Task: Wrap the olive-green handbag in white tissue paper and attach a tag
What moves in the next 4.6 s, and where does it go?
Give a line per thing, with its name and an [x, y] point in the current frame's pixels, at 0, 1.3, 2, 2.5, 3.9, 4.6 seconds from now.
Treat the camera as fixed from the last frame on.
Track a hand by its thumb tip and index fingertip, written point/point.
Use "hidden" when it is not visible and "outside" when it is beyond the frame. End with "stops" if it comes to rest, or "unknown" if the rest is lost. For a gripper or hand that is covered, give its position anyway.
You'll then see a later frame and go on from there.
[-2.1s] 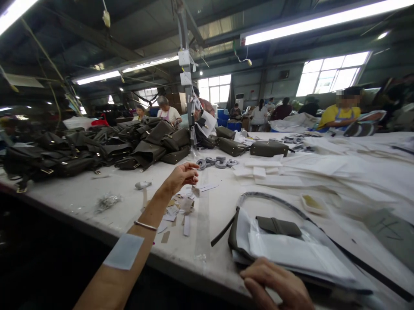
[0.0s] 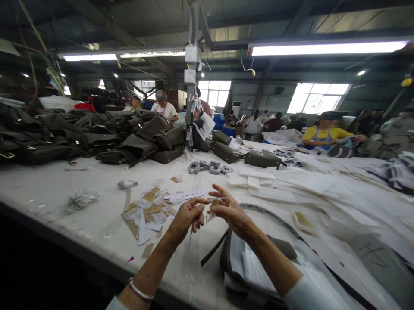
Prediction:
white and brown hang tag with string: [196, 226] [205, 239] [213, 266] [228, 294] [240, 279] [215, 282]
small brown tag in clear packet: [211, 213] [217, 231] [223, 242] [245, 235] [266, 235] [284, 241]
left hand: [205, 204]/[207, 204] [224, 201]/[222, 209] [234, 204]/[233, 217] [245, 225]/[251, 227] [246, 249]/[258, 272] [220, 243]/[234, 259]
right hand: [211, 208]/[212, 187] [237, 209]/[225, 220] [241, 257]/[234, 243] [275, 260]/[255, 254] [290, 247]/[286, 255] [290, 245]/[287, 246]

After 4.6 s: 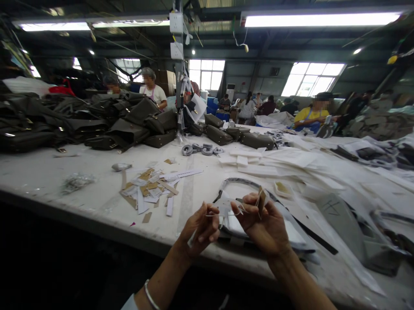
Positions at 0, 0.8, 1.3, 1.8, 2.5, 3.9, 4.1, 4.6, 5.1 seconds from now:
white and brown hang tag with string: [202, 228] [155, 219] [183, 225] [204, 246] [258, 205] [236, 199] [234, 188] [221, 184] [220, 186]
small brown tag in clear packet: [261, 201] [178, 171] stops
left hand: [207, 202]/[218, 212] [159, 192]/[159, 210] [191, 192]/[190, 204] [216, 213]/[217, 228] [219, 187]/[221, 187] [216, 178]/[216, 182] [218, 178]/[217, 183] [216, 176]/[216, 181] [221, 180]/[221, 182]
right hand: [261, 197]/[259, 198] [186, 175]/[190, 169] [192, 213]/[183, 212] [246, 254]/[255, 266] [236, 188]/[234, 187] [235, 197]/[237, 195] [235, 187]/[237, 189] [218, 177]/[221, 184] [218, 186]/[221, 185]

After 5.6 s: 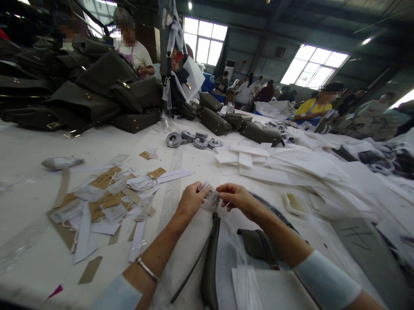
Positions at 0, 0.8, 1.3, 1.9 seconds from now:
olive-green handbag wrapped in white tissue: [252, 270] [252, 270] [279, 283] [264, 275]
left hand: [210, 186]/[207, 192] [244, 235]/[245, 207] outside/[272, 263] [265, 302]/[296, 289]
right hand: [218, 195]/[218, 193] [318, 300]/[310, 254] outside/[311, 265] outside/[295, 288]

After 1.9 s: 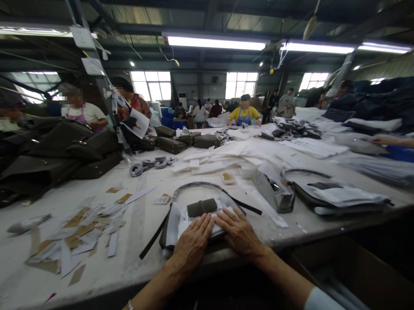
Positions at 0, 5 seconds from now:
olive-green handbag wrapped in white tissue: [202, 222] [340, 190]
left hand: [202, 235]/[215, 218] outside
right hand: [225, 230]/[214, 217] [289, 184]/[282, 183]

